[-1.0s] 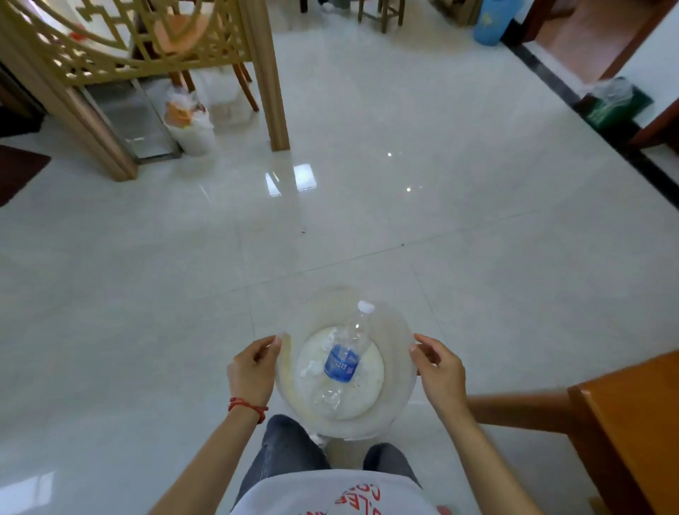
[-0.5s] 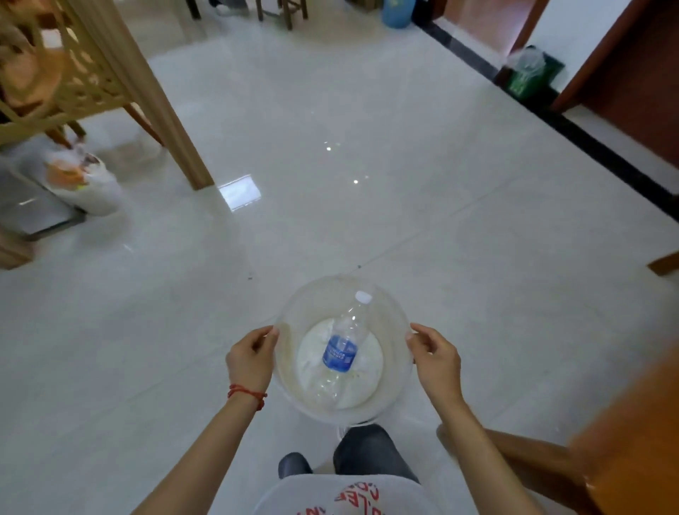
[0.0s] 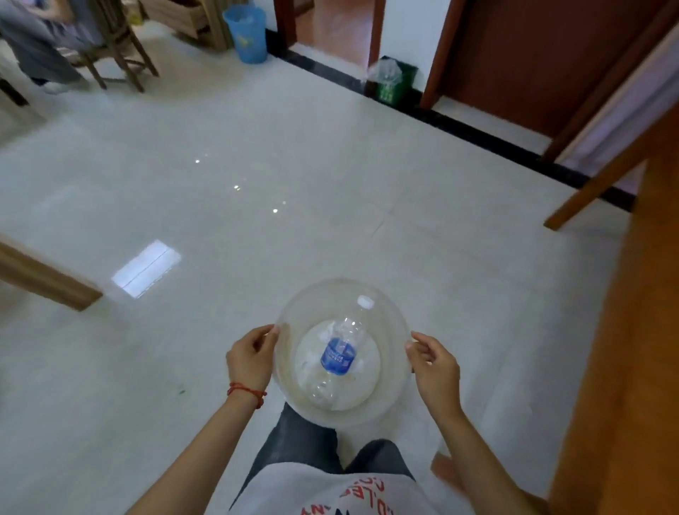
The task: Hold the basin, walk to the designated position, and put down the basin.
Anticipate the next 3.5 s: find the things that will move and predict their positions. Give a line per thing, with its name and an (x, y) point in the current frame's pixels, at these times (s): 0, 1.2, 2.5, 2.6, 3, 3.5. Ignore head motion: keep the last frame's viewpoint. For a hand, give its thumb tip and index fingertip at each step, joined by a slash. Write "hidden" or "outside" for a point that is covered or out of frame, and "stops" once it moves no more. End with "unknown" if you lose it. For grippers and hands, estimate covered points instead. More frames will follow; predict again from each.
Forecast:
translucent plastic basin with a bottle inside: (342, 353) (469, 167) (573, 118) (569, 127) (547, 167) (533, 196)
left hand: (277, 326)/(277, 326) (438, 132)/(436, 139) (556, 94)/(551, 99) (553, 104)/(548, 109) (532, 147)/(528, 150) (521, 177)/(518, 179)
right hand: (408, 344)/(408, 334) (519, 177)/(521, 177) (606, 132)/(606, 136) (600, 142)/(601, 147) (572, 183)/(573, 185) (552, 210)/(553, 212)

